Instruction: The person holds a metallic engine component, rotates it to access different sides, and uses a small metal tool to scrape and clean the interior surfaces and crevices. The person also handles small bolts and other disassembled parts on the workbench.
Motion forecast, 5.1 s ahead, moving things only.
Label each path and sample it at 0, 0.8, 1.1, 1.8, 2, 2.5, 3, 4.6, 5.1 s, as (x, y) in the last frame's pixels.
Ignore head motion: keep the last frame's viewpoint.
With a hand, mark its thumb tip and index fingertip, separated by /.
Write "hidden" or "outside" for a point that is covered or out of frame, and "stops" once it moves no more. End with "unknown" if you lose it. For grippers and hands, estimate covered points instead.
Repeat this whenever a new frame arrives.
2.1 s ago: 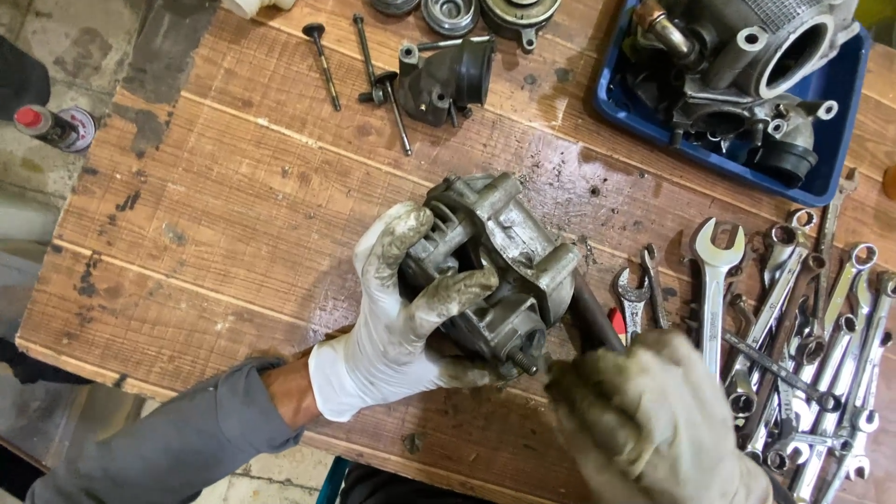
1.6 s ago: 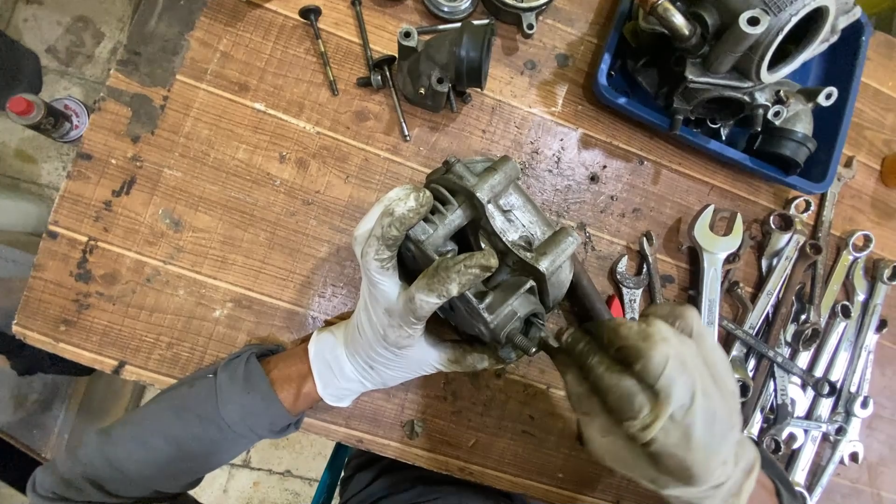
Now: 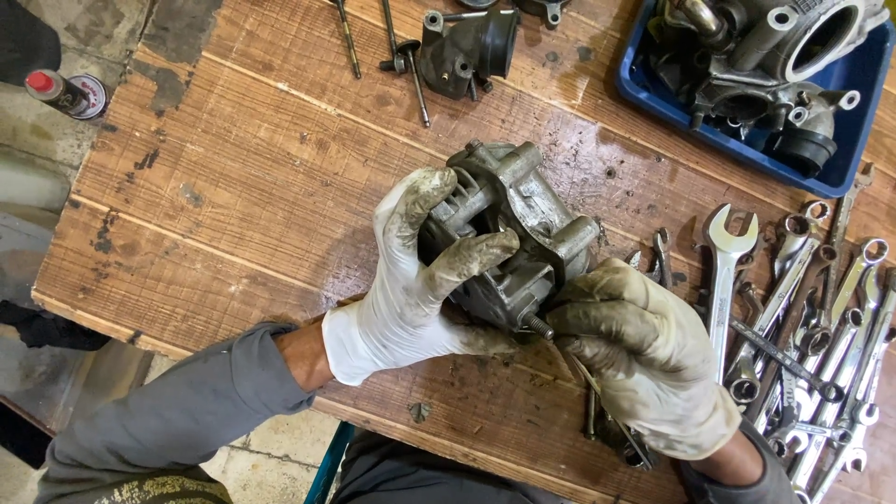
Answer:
small flat metal scraper blade: (546, 316) (548, 318) (551, 319) (559, 323) (556, 322) (556, 328) (561, 331) (563, 314) (544, 317)
right hand: (575, 353)/(560, 322) (579, 357)/(566, 325) (571, 363)/(566, 337) (591, 327)/(591, 313) (588, 323)/(590, 317) (580, 339)/(596, 320) (575, 339)/(582, 347) (575, 330)/(586, 318) (644, 326)/(558, 337)

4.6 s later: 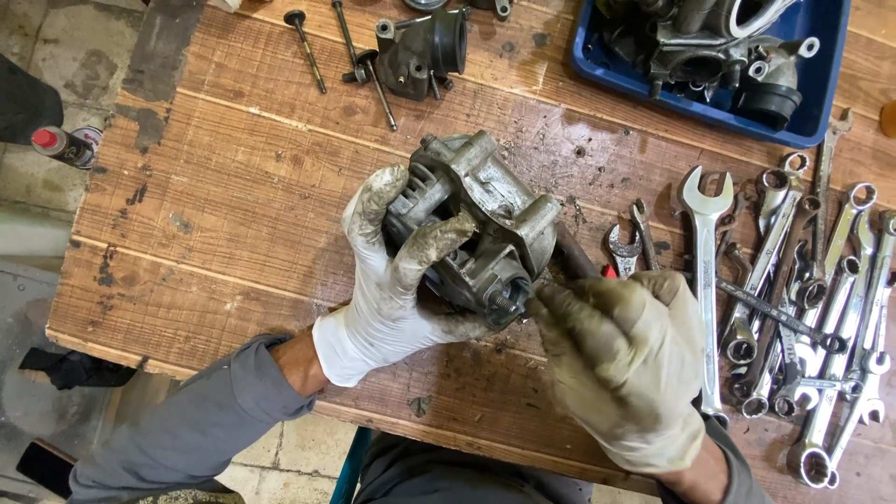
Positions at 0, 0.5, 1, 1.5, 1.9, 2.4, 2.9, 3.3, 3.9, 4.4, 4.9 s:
small flat metal scraper blade: (526, 290) (524, 299) (523, 311) (556, 286) (536, 289) (529, 293) (523, 301) (525, 298) (524, 298) (532, 301) (529, 288)
right hand: (542, 305)/(545, 291) (622, 296)/(539, 316) (545, 305)/(555, 337) (583, 309)/(565, 272) (563, 316)/(554, 287) (550, 298)/(549, 277) (552, 295)/(552, 282) (561, 305)/(587, 258) (558, 315)/(582, 271) (550, 295)/(560, 314) (558, 301)/(568, 312)

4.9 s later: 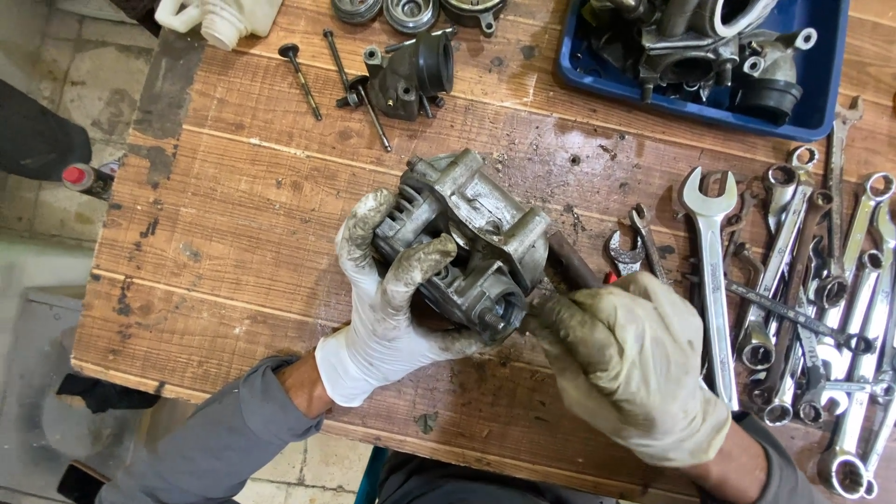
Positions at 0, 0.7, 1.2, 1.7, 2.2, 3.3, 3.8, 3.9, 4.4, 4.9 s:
grey metal cylinder head: (463, 245) (483, 247) (483, 247) (483, 247) (483, 247) (493, 246) (494, 251) (494, 247) stops
small flat metal scraper blade: (521, 305) (586, 357) (595, 343) (557, 427) (549, 398) (512, 324) (527, 315) (525, 323) (513, 320) (497, 331)
left hand: (500, 332)/(442, 255) (508, 345)/(531, 333) (556, 407)/(542, 346) (587, 477)/(557, 441) (549, 409)/(494, 408) (481, 338)/(407, 224) (482, 337)/(414, 227) (484, 338)/(413, 226) (483, 337)/(414, 226) (493, 337)/(416, 221)
right hand: (552, 317)/(560, 329) (627, 360)/(625, 335) (622, 352)/(619, 321) (576, 455)/(574, 410) (574, 423)/(575, 394) (532, 329)/(535, 323) (549, 327)/(574, 309) (551, 327)/(561, 312) (571, 365)/(538, 315) (558, 356)/(526, 318)

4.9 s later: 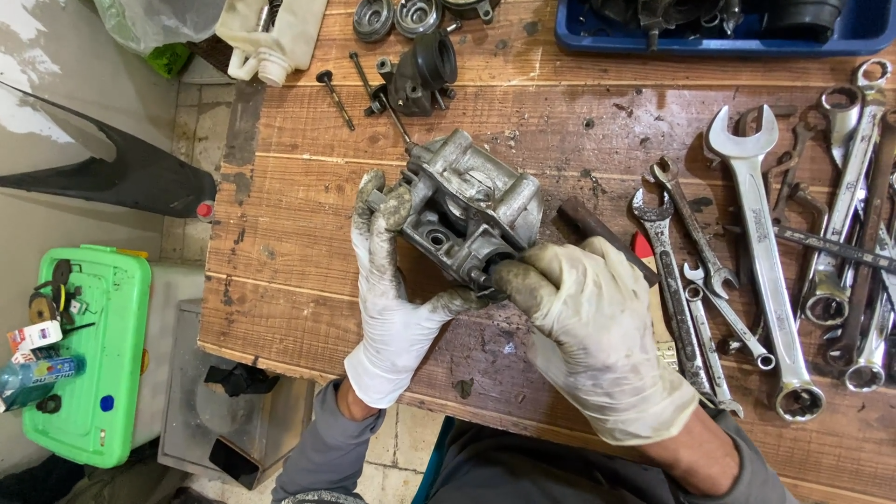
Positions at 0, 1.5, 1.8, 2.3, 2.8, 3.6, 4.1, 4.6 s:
small flat metal scraper blade: (486, 288) (493, 281) (502, 288) (490, 281) (493, 299) (512, 293) (508, 274) (532, 266)
left hand: (482, 294)/(397, 196) (484, 298)/(402, 196) (482, 298)/(400, 196) (480, 302)/(394, 197) (484, 301)/(391, 198) (485, 302)/(394, 199) (485, 303)/(395, 198) (485, 310)/(377, 211)
right hand: (552, 311)/(506, 273) (544, 309)/(502, 269) (534, 293)/(502, 289) (525, 298)/(505, 276) (524, 305)/(497, 298) (576, 296)/(527, 288) (556, 290)/(519, 263) (560, 269)/(550, 255)

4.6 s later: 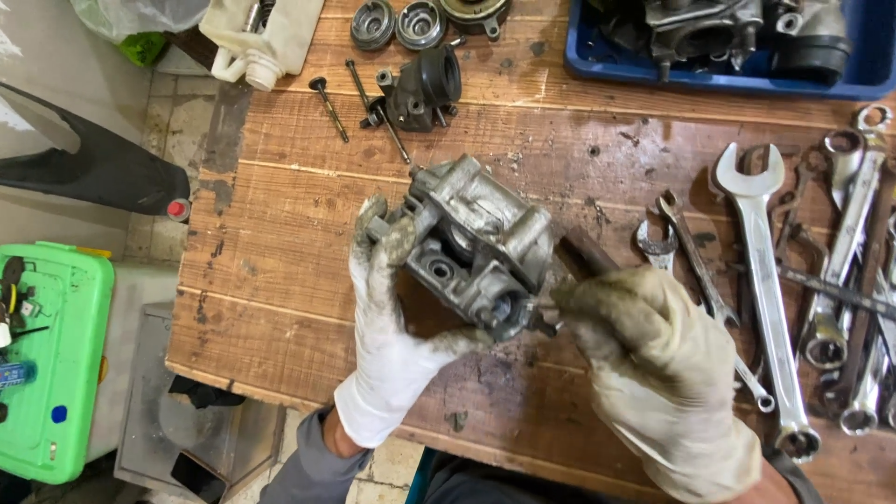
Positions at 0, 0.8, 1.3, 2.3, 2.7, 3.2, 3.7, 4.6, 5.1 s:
grey metal cylinder head: (473, 246) (466, 236) (468, 239) (470, 249) (464, 252) (484, 278) (484, 278) (478, 264) (476, 262)
small flat metal scraper blade: (546, 307) (520, 305) (517, 305) (538, 298) (555, 263) (545, 285) (503, 210) (525, 276) (514, 291)
left hand: (491, 348)/(382, 244) (486, 336)/(403, 234) (487, 337)/(398, 230) (486, 332)/(382, 245) (486, 341)/(397, 235) (491, 335)/(472, 240) (557, 304)/(545, 255) (460, 222)/(466, 191) (458, 218)/(464, 190)
right hand: (574, 310)/(568, 298) (549, 319)/(534, 298) (554, 327)/(550, 310) (570, 302)/(563, 316) (579, 282)/(573, 267) (584, 297)/(576, 264) (535, 299)/(567, 230) (557, 307)/(564, 287) (555, 343)/(561, 315)

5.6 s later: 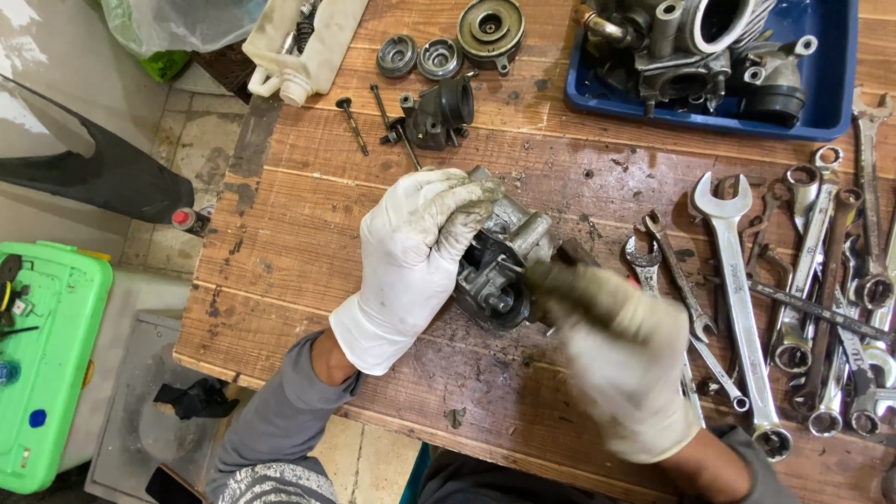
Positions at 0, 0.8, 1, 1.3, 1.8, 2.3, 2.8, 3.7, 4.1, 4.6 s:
grey metal cylinder head: (487, 249) (486, 249) (487, 250) (489, 248) (489, 249) (492, 243) (488, 246) (482, 239) (484, 240) (536, 210)
small flat metal scraper blade: (512, 267) (526, 277) (519, 277) (509, 275) (538, 263) (520, 256) (527, 277) hidden hidden (592, 225)
left hand: (479, 211)/(481, 190) (472, 211)/(476, 190) (473, 209)/(476, 190) (473, 210)/(475, 188) (471, 208)/(477, 189) (473, 210)/(478, 196) (476, 231)/(485, 217) (498, 293)/(442, 181) (513, 316)/(437, 180) (562, 289)/(570, 162)
right hand: (543, 285)/(575, 316) (609, 307)/(548, 278) (583, 299)/(540, 258) (555, 288)/(545, 276) (601, 291)/(545, 247) (564, 280)/(539, 248) (567, 307)/(575, 310) (618, 272)/(586, 232) (605, 252)/(602, 223) (611, 233)/(611, 201)

